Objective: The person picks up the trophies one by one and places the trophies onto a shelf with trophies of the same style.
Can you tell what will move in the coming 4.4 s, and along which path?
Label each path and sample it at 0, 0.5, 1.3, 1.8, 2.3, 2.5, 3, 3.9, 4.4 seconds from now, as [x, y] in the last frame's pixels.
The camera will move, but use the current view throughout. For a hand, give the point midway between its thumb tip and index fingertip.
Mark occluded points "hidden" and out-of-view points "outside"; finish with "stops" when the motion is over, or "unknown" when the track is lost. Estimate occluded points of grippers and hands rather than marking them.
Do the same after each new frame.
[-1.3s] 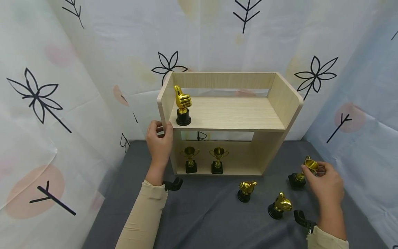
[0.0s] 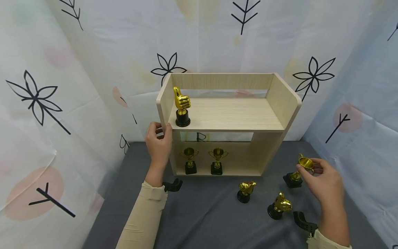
gold cup trophy with black base: [298, 172] [296, 172] [288, 174] [282, 176] [276, 177] [275, 177] [272, 177] [266, 175] [262, 174]
right hand: [307, 164] [302, 164] [290, 166] [283, 169] [277, 170] [275, 171] [272, 171] [266, 169] [262, 168]

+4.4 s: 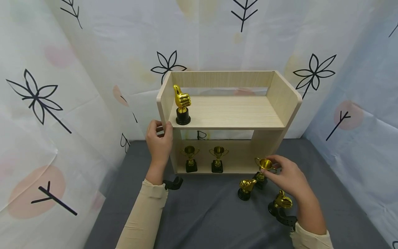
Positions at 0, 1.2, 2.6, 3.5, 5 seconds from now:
gold cup trophy with black base: [262, 172] [255, 171] [248, 168] [248, 167] [247, 163]
right hand: [263, 166] [254, 165] [248, 162] [248, 161] [246, 157]

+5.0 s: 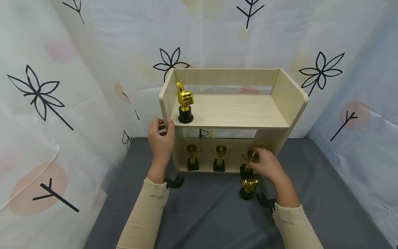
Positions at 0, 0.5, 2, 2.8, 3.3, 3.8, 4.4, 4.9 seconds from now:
right hand: [249, 156] [248, 154] [248, 150] [254, 150] [255, 153] [254, 160] [254, 166] [255, 170]

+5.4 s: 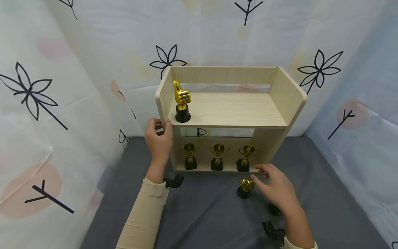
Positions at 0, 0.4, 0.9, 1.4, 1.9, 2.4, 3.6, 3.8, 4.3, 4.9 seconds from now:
right hand: [252, 173] [250, 176] [249, 182] [247, 183] [245, 182] [244, 182] [243, 182] [242, 182] [243, 181] [244, 179]

